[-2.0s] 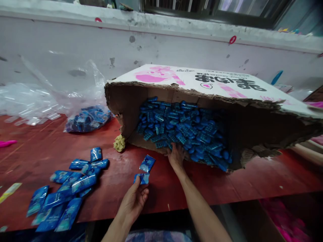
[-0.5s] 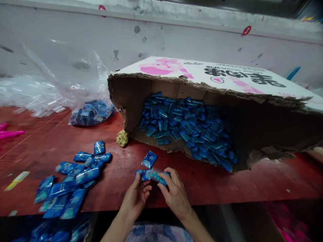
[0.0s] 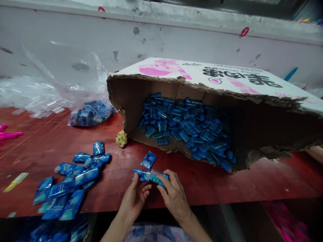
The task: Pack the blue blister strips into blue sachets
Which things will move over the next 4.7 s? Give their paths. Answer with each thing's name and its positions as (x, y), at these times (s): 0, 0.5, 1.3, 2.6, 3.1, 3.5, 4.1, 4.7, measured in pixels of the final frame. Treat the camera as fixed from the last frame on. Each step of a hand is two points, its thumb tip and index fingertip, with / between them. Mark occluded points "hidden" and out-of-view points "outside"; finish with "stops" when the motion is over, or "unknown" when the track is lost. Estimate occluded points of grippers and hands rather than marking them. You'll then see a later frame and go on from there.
blue sachet: (142, 175) (141, 175) (141, 177) (136, 175) (137, 174) (145, 177) (147, 180) (149, 183)
blue blister strip: (158, 179) (157, 182) (156, 182) (149, 182) (152, 181) (154, 186) (154, 190) hidden
left hand: (140, 174)/(145, 177) (142, 175)/(143, 177) (140, 176)/(142, 179) (143, 175)/(143, 177) (144, 174)/(145, 176) (149, 177)/(151, 180) (149, 180)/(154, 179) (151, 183)/(157, 184)
right hand: (162, 185)/(157, 176) (161, 188)/(157, 179) (161, 188)/(155, 180) (158, 188)/(151, 184) (160, 188)/(156, 183) (157, 191)/(156, 182) (151, 198)/(155, 174) (150, 201)/(155, 170)

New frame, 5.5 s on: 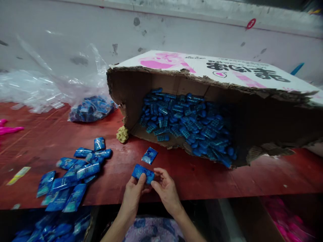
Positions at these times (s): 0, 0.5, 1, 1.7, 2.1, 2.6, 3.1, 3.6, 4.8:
blue sachet: (143, 175) (146, 178) (144, 178) (147, 180) (129, 174) (112, 157) stops
stack of flat blue sachets: (149, 155) (149, 155) (149, 155) (149, 155) (149, 155) (148, 156) (145, 159) (151, 167) (151, 165)
left hand: (146, 174)/(145, 174) (141, 172)/(139, 174) (144, 173)/(146, 177) (147, 174)/(153, 175) (123, 169)/(129, 169) (129, 165)/(130, 163) (138, 156)/(138, 151) (145, 172)/(145, 164) (148, 172)/(147, 173)
right hand: (152, 183)/(153, 170) (151, 185)/(152, 173) (152, 186)/(155, 170) (151, 191)/(155, 166) (148, 182)/(148, 169) (149, 161)/(148, 154) (149, 160)/(143, 150) (153, 166)/(153, 159) (153, 172)/(154, 161)

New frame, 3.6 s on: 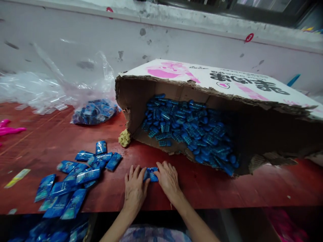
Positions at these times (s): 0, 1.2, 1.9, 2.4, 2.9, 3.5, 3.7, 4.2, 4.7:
blue sachet: (150, 174) (148, 174) (146, 174) (145, 175) (144, 175) (145, 178) (146, 179) (142, 175) (149, 186)
blue blister strip: (165, 143) (165, 143) (165, 143) (167, 142) (163, 145) (162, 177) (162, 180) (149, 189) hidden
left hand: (147, 178)/(147, 169) (150, 178)/(149, 179) (150, 174)/(148, 180) (143, 175)/(142, 178) (139, 173)/(141, 179) (142, 175)/(145, 179) (142, 177)/(145, 179) (146, 178)/(147, 177) (147, 190)/(156, 181)
right hand: (155, 171)/(155, 165) (155, 178)/(156, 166) (153, 173)/(149, 177) (163, 149)/(160, 147) (161, 148)/(161, 144) (158, 183)/(155, 175) (158, 185)/(155, 177) (150, 195)/(146, 181) (153, 206)/(153, 171)

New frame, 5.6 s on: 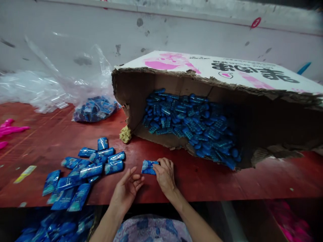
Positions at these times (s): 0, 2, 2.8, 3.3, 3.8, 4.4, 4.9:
blue sachet: hidden hidden (148, 164) (147, 166) (145, 173) (146, 178) (145, 177)
blue blister strip: hidden hidden hidden (217, 181) (205, 181) (172, 176) (164, 174)
right hand: (155, 167)/(153, 166) (185, 136)/(183, 132) (207, 148)/(207, 142) (215, 169)/(222, 166) (201, 179)/(203, 172) (156, 174)/(158, 164) (166, 178)/(164, 166)

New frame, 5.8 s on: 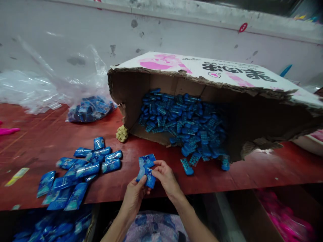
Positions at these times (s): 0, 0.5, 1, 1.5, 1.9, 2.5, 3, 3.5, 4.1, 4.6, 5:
blue sachet: (146, 177) (144, 176) (143, 175) (143, 175) (145, 174) (148, 181) (148, 179) (132, 163) (115, 147) stops
blue blister strip: (161, 171) (161, 172) (160, 175) (158, 176) (159, 178) hidden hidden hidden hidden hidden hidden
blue sachet: hidden hidden hidden hidden hidden hidden hidden (146, 161) (146, 170) (148, 171) (150, 172)
left hand: (148, 176)/(148, 179) (142, 174)/(143, 179) (141, 174)/(142, 177) (141, 172)/(144, 178) (146, 173)/(146, 174) (147, 176)/(152, 171) (147, 177)/(151, 176) (115, 166)/(121, 162) (149, 171)/(148, 171) (151, 169)/(150, 170) (149, 168)/(148, 174)
right hand: (152, 170)/(153, 164) (161, 172)/(160, 162) (160, 174)/(158, 165) (157, 180)/(153, 170) (157, 179)/(156, 172) (155, 193)/(155, 165) (154, 183)/(153, 165) (153, 162)/(150, 161) (154, 173)/(153, 165) (153, 170)/(151, 175) (169, 167)/(171, 167)

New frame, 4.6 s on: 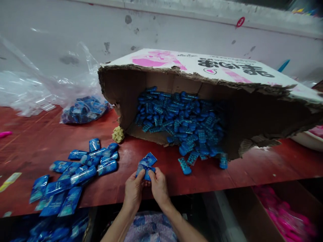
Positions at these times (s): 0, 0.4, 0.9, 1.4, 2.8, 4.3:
blue sachet: (145, 172) (146, 173) (144, 172) (143, 173) (138, 172) (101, 163)
blue blister strip: (184, 166) (185, 165) (167, 169) (166, 171) (150, 180) hidden
left hand: (147, 171)/(147, 172) (145, 169)/(145, 175) (142, 172)/(143, 175) (140, 172)/(142, 176) (143, 173)/(142, 170) (95, 168)/(108, 161)
right hand: (150, 171)/(148, 176) (167, 167)/(168, 167) (166, 170)/(163, 164) (165, 172)/(161, 165) (148, 186)/(146, 171) (149, 162)/(144, 156)

